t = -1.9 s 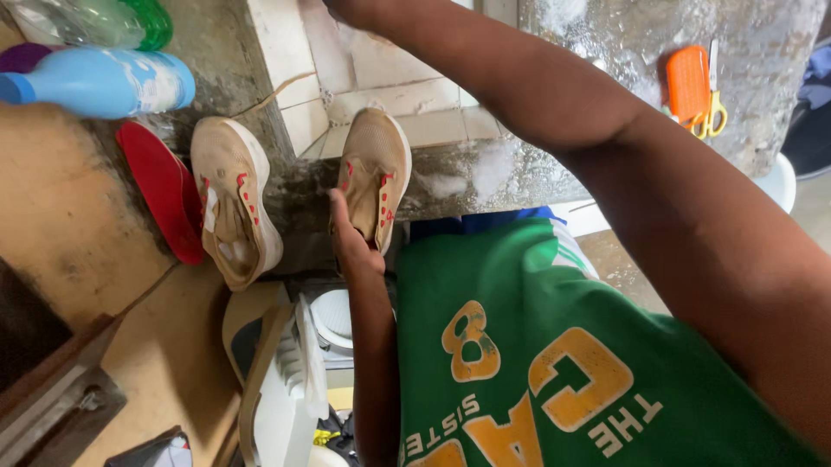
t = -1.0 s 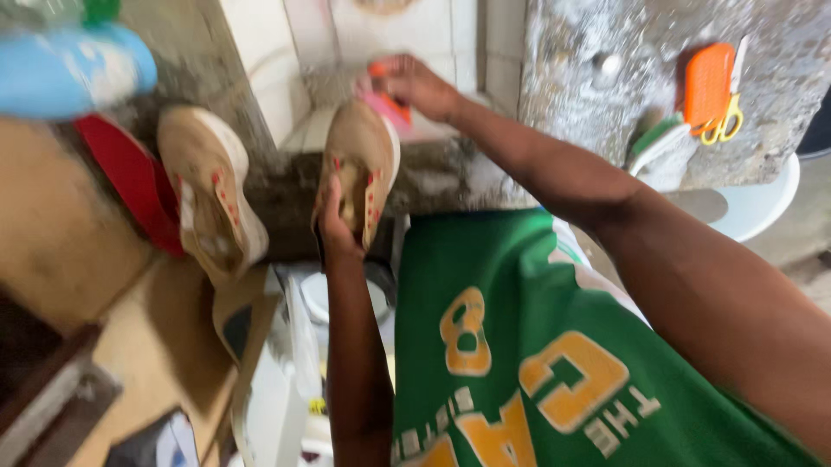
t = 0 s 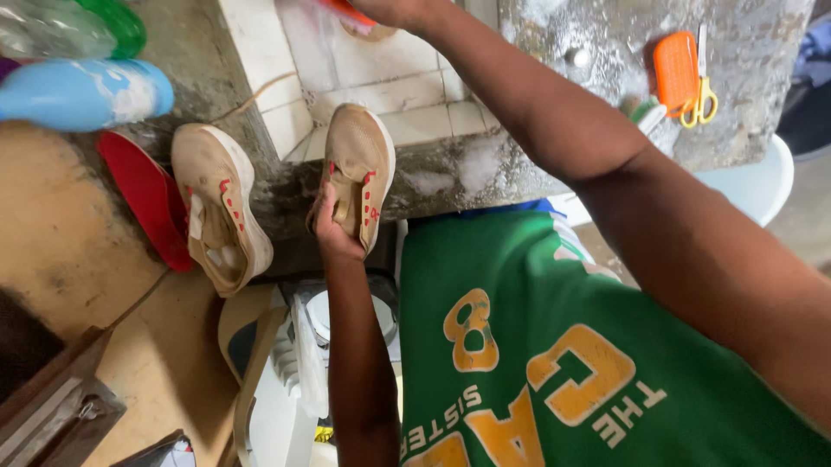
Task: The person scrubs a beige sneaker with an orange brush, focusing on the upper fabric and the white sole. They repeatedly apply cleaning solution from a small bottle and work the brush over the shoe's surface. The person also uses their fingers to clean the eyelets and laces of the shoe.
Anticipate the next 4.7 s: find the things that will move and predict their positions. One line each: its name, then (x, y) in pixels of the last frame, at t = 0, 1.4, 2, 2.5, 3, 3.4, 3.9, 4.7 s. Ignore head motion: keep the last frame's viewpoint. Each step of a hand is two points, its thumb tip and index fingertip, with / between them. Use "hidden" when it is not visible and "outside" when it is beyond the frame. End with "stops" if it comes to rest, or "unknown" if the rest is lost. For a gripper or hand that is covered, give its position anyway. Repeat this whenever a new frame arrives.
beige sneaker with white sole: (357, 175) (362, 236) (353, 244) (349, 263) (354, 241) (356, 229) (359, 229) (343, 242)
orange scrub brush with pink bristles: (345, 10) hidden (393, 155) (328, 227) (388, 148) (501, 66) (627, 29) (387, 196)
left hand: (325, 190)/(335, 168) (435, 241)/(400, 217) (426, 235)/(396, 212) (430, 222)/(410, 207) (427, 229)/(394, 206) (422, 237)/(393, 218) (422, 245)/(397, 219) (410, 230)/(401, 213)

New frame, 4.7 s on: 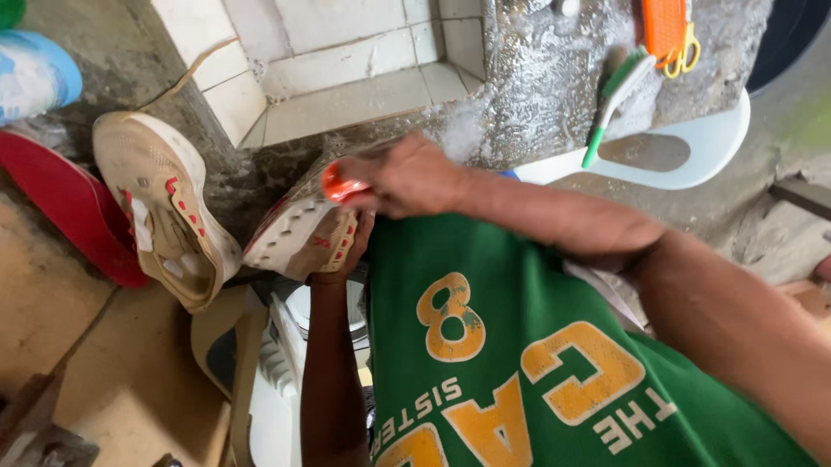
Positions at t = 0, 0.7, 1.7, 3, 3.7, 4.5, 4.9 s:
beige sneaker with white sole: (301, 231) (317, 206) (314, 206) (294, 222) (298, 195) (292, 207) (299, 191)
orange scrub brush with pink bristles: (344, 183) (512, 98) (514, 86) stops
green and white handled brush: (613, 101) (613, 101) hidden (314, 171) (520, 36) (361, 164) (528, 43)
left hand: (374, 213)/(362, 194) (367, 201)/(360, 206) (362, 204)/(359, 203) (355, 193)/(350, 190) (346, 189)/(341, 178) (356, 188)/(351, 183) (351, 195)/(348, 189)
right hand: (361, 198)/(355, 166) (498, 109)/(525, 75) outside (370, 189)/(310, 171) (536, 72)/(524, 28) (412, 175)/(370, 156) (542, 81)/(529, 40)

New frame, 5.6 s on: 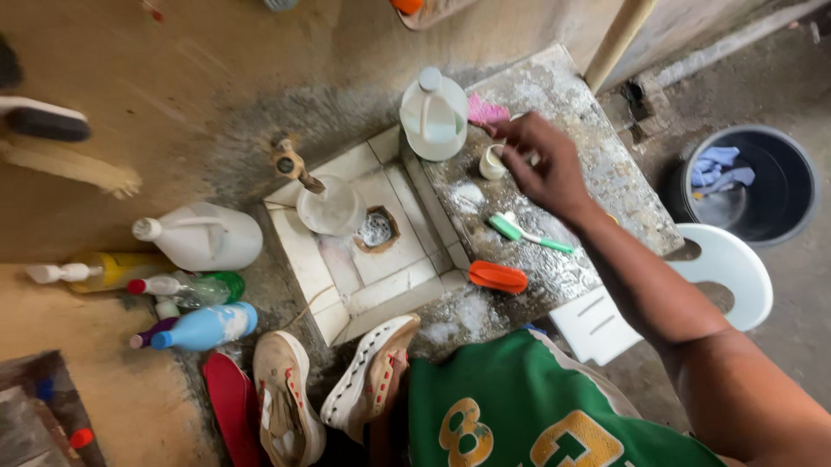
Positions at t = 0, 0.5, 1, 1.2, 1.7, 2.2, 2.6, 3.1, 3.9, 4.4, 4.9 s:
beige sneaker with white sole: (370, 376) (384, 360) (377, 372) (378, 386) (380, 397) (375, 395) (377, 392) (370, 402) (363, 389) stops
small red and white scrubbing piece: hidden hidden hidden (428, 308) (425, 337) (427, 342) (425, 342) (390, 344) (416, 332) (422, 336) (395, 329)
left hand: (410, 341)/(410, 341) (414, 334)/(413, 331) (411, 360)/(409, 355) (411, 372)/(407, 367) (414, 381)/(412, 381) (412, 376)/(410, 379) (411, 372)/(409, 377) (413, 378)/(412, 382) (404, 369)/(406, 376) stops

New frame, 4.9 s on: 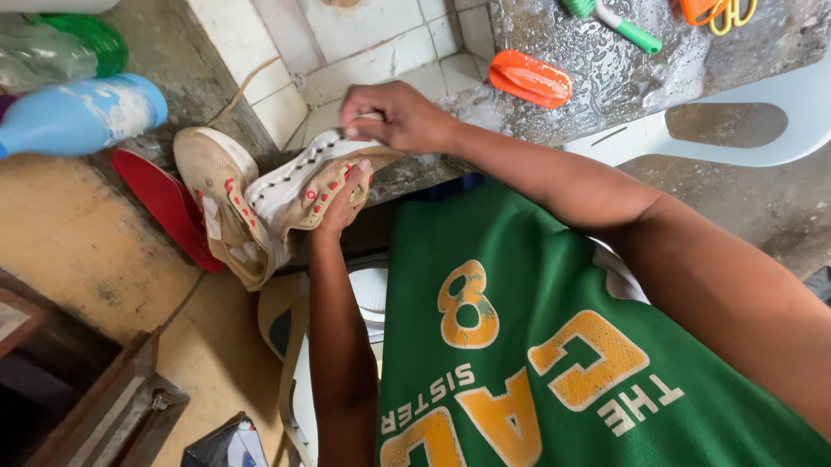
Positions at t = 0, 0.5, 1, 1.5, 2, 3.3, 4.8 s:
small red and white scrubbing piece: (360, 125) (360, 126) (381, 140) (375, 124) (350, 108) (348, 139) (335, 136)
right hand: (355, 126)/(358, 124) (358, 135)/(359, 131) (378, 139)/(376, 140) (367, 128)/(368, 125) (347, 103)/(346, 99) (344, 129)/(348, 128) (334, 134)/(331, 133)

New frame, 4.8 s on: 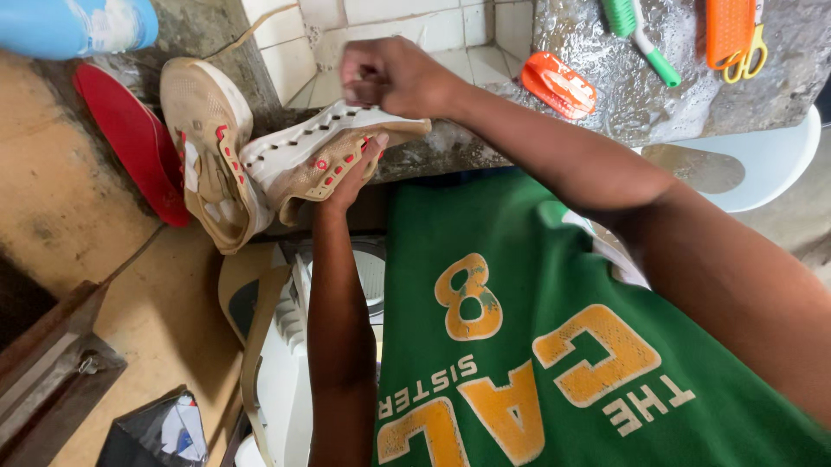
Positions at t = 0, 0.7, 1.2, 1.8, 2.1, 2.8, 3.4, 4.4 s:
beige sneaker with white sole: (325, 156) (397, 141) (388, 111) (391, 108) (395, 105) (383, 116) (386, 106) (387, 116)
small red and white scrubbing piece: (360, 100) (450, 74) (446, 66) (407, 4) (427, 35) (413, 5) (400, 1) (417, 41)
left hand: (384, 139)/(380, 143) (332, 139)/(365, 125) (335, 88)/(356, 82) (361, 89)/(371, 73) (363, 88)/(371, 72) (348, 87)/(360, 73) (349, 90)/(360, 75) (358, 98)/(362, 85)
right hand: (359, 97)/(356, 95) (450, 52)/(445, 58) (452, 50)/(451, 57) outside/(414, 2) (425, 19)/(430, 25) outside outside/(410, 2) (420, 26)/(422, 34)

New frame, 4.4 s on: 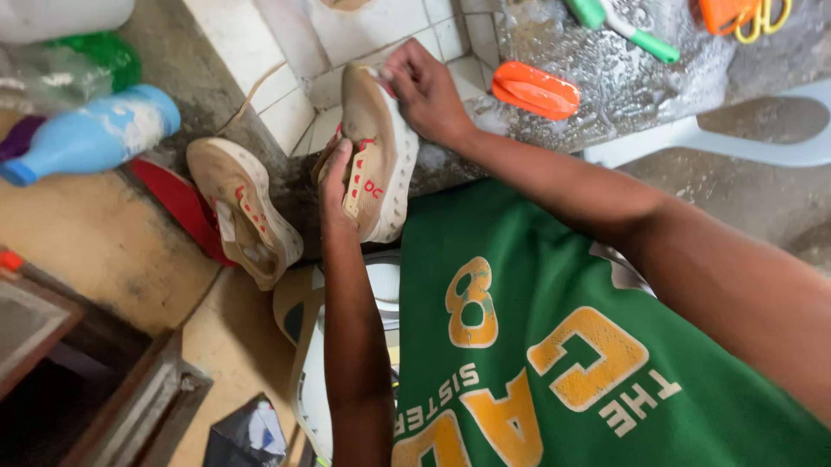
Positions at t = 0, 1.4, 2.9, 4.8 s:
beige sneaker with white sole: (377, 153) (305, 176) (341, 174) (319, 198)
left hand: (344, 145)/(349, 129) (371, 176)/(355, 159) (262, 239)/(277, 193) (365, 247)/(262, 230)

